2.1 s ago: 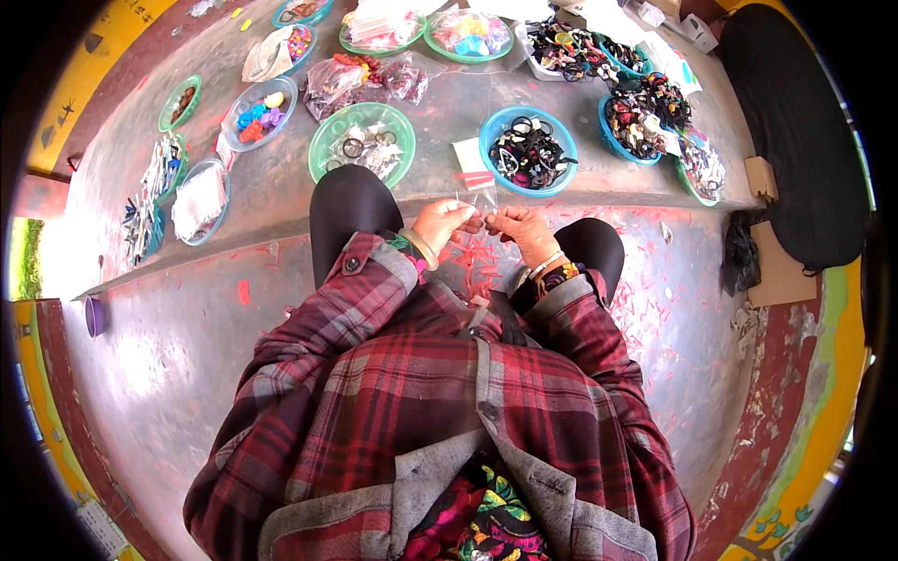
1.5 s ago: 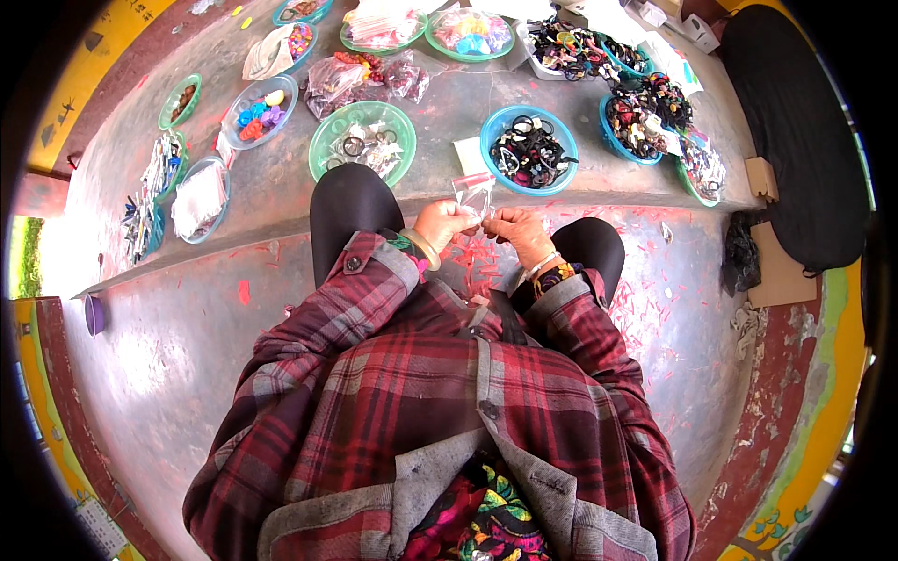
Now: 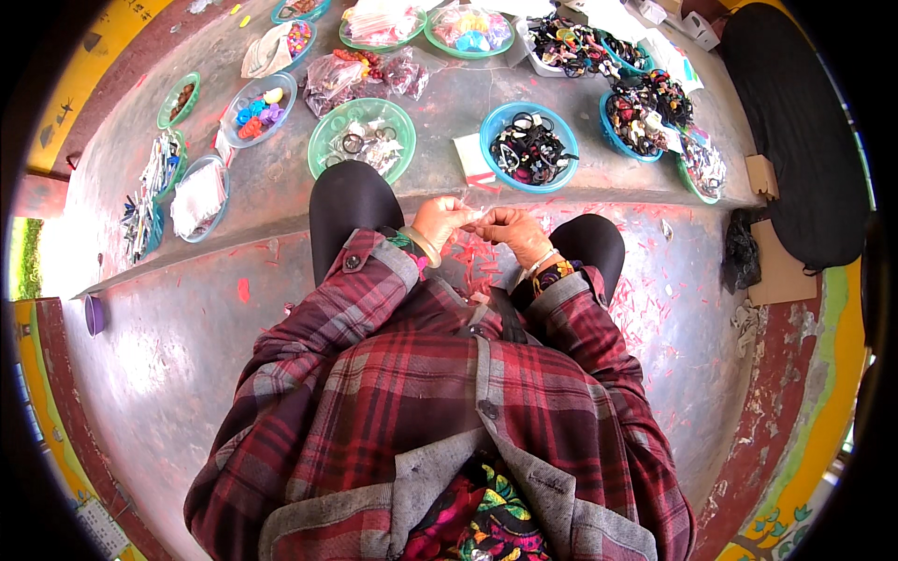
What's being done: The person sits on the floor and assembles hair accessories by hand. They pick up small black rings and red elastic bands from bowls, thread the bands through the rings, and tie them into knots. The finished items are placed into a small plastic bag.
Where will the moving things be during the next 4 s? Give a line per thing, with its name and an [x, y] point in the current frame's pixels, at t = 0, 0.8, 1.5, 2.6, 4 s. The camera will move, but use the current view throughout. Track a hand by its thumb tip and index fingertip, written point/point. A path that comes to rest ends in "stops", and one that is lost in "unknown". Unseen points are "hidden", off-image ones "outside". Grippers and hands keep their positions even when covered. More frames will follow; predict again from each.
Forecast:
small clear plastic bag: [476, 210] [472, 206] [465, 191] [476, 220] [483, 230]
left hand: [474, 211]/[469, 215] [471, 206]/[473, 209] [472, 205]/[480, 208] [476, 220]/[474, 222] [477, 230]/[485, 228]
right hand: [482, 231]/[479, 229] [485, 225]/[485, 227] [479, 223]/[485, 214] [487, 221]/[486, 208] [489, 234]/[475, 215]

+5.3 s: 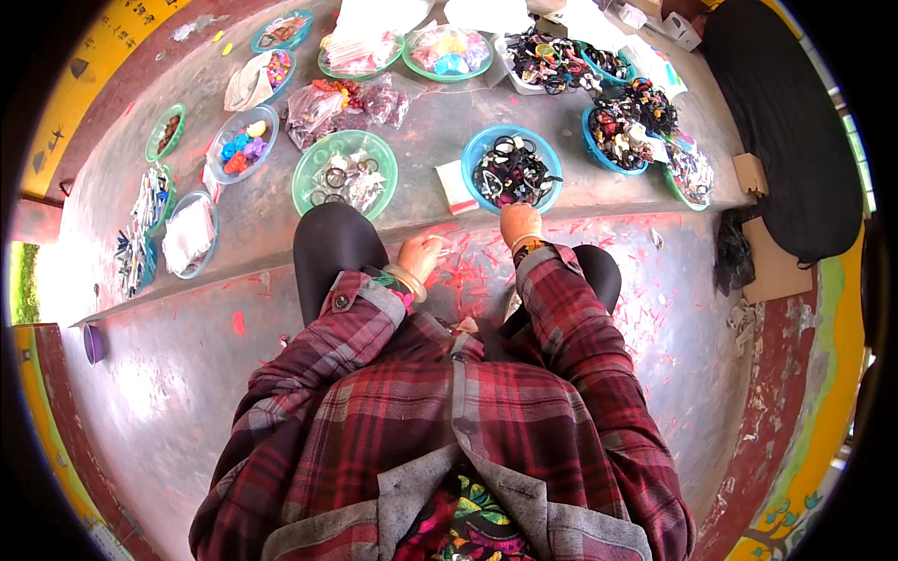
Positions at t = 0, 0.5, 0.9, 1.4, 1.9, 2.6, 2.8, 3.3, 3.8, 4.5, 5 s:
small clear plastic bag: [441, 248] [444, 255] [443, 259] [449, 258] [449, 246] [454, 249] [454, 250] [458, 255] stops
black hair tie: hidden hidden hidden [508, 158] [490, 216] [470, 238] [471, 242] [471, 247] [466, 257] [467, 252] [461, 252]
left hand: [439, 238]/[449, 242] [442, 244]/[453, 249] [443, 252]/[451, 254] [446, 250]/[455, 254] [449, 241]/[457, 241] [452, 242]/[464, 246] [452, 238]/[462, 245] [456, 240]/[465, 240] [460, 244]/[470, 248] [471, 262]/[478, 246] [469, 261]/[474, 246]
right hand: [509, 213]/[511, 214] [508, 193]/[510, 195] [511, 184]/[506, 172] [517, 152]/[519, 148] [505, 220]/[499, 206] [480, 243]/[475, 232] [478, 246]/[472, 238] [480, 249]/[473, 240] [477, 249]/[475, 244] [478, 242]/[479, 236] [473, 246]/[470, 244]

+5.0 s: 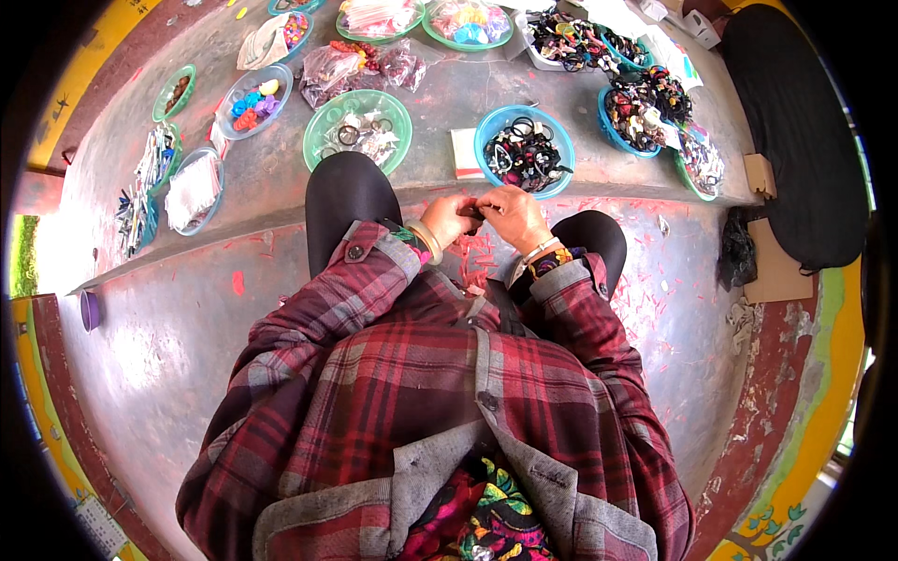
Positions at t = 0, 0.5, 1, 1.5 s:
left hand: [481, 222]/[487, 209] [479, 209]/[485, 195] stops
right hand: [486, 207]/[483, 204] [503, 199]/[490, 175] [509, 198]/[489, 174] [511, 196]/[495, 174]

